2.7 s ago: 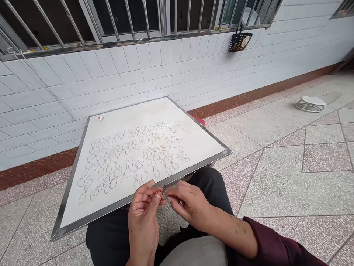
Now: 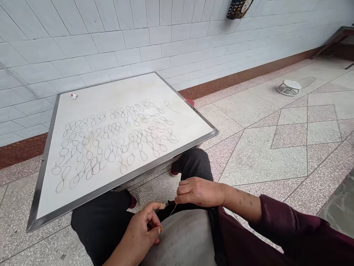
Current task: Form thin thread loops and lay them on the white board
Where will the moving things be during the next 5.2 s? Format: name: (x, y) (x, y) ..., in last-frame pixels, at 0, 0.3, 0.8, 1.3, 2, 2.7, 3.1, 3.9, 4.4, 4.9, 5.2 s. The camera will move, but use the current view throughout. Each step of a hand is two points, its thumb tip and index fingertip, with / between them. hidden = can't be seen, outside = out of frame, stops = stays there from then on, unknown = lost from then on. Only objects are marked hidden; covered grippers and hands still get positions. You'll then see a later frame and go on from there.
thin thread loop: (172, 211) (175, 210) (181, 217) (170, 216) (156, 196) (152, 186) (150, 182) (150, 180) (147, 178) stops
left hand: (163, 229)/(166, 208) (166, 231)/(169, 208) (167, 235)/(171, 211) (165, 226)/(166, 200) (129, 180)/(141, 172) (150, 186)/(146, 175) (149, 183)/(144, 170) (145, 179)/(144, 169) (144, 178)/(141, 167) (145, 180)/(137, 169) (144, 179)/(137, 169)
right hand: (180, 202)/(175, 205) (184, 199)/(176, 201) (191, 205)/(187, 206) (180, 216)/(175, 211) (162, 195)/(161, 197) (157, 189)/(155, 190) (157, 187)/(155, 190) (155, 185)/(153, 186) (154, 184)/(153, 186) (153, 181)/(147, 181) (155, 181)/(145, 181)

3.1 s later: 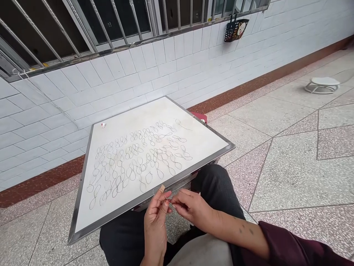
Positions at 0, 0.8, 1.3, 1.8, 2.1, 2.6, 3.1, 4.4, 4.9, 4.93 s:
thin thread loop: (168, 199) (168, 197) (166, 195) (163, 195) (164, 195) (165, 197) (166, 198) (164, 201) (162, 203) (160, 203)
left hand: (167, 200)/(162, 188) (163, 196)/(162, 186) (163, 195)/(159, 184) (163, 197)/(156, 186) (162, 196)/(156, 187) (162, 196)/(156, 189) (163, 198)/(157, 191) (161, 198)/(153, 191) (145, 200)/(137, 193) (142, 200)/(134, 194)
right hand: (175, 204)/(173, 208) (173, 203)/(171, 204) (172, 202)/(172, 203) (171, 198)/(166, 198) (173, 199)/(163, 198) (169, 201)/(168, 200) (171, 203)/(169, 202) (167, 208)/(169, 207) (177, 207)/(179, 211) (178, 206)/(180, 210)

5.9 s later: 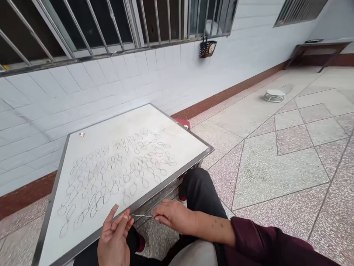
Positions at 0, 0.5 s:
thin thread loop: (142, 216) (151, 203)
left hand: (127, 212)/(118, 205) (137, 201)/(130, 194)
right hand: (156, 219)/(154, 218) (164, 206)/(162, 207)

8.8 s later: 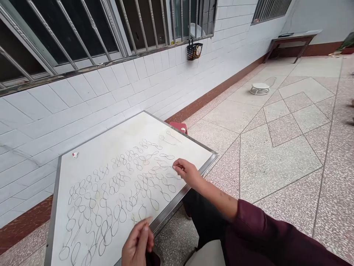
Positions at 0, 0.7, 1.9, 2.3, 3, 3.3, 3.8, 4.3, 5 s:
thin thread loop: (172, 168) (159, 234) outside (168, 265) (166, 259) (163, 254) (163, 250) (162, 246) (173, 258)
left hand: (148, 224)/(150, 218) (154, 234)/(145, 223) (159, 254)/(151, 234) (158, 252)/(151, 234) (157, 249)/(150, 232) (156, 248)/(149, 233) (158, 247)/(151, 231) (158, 247)/(151, 230) outside/(165, 243)
right hand: (174, 167)/(174, 169) (163, 236)/(160, 238) (162, 254)/(165, 250) (161, 255)/(163, 248) (161, 251)/(163, 245) (161, 254)/(160, 244) (162, 255)/(158, 244) (163, 247)/(153, 241) (191, 242)/(179, 251)

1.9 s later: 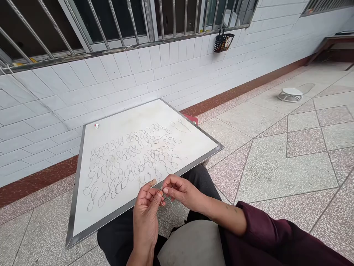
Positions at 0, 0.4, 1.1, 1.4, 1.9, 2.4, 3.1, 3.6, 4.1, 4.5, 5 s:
thin thread loop: (166, 201) (166, 200) (164, 198) (163, 195) (162, 193) (162, 191) (168, 204) (169, 210) (175, 219) (178, 219) (180, 222)
left hand: (161, 191)/(155, 182) (160, 190)/(155, 182) (159, 190)/(154, 182) (158, 189)/(153, 183) (159, 190)/(155, 183) (160, 190)/(155, 182) (161, 212)/(163, 195) (166, 214)/(165, 192) (171, 226)/(174, 206) (176, 224)/(174, 203) (176, 228)/(177, 208)
right hand: (163, 190)/(165, 192) (162, 191)/(163, 192) (162, 190)/(163, 191) (162, 193)/(161, 190) (162, 194)/(160, 189) (163, 192)/(156, 187) (184, 197)/(173, 201) (177, 207)/(170, 209) (183, 213)/(178, 218) (185, 213)/(180, 216) (189, 216)/(183, 217)

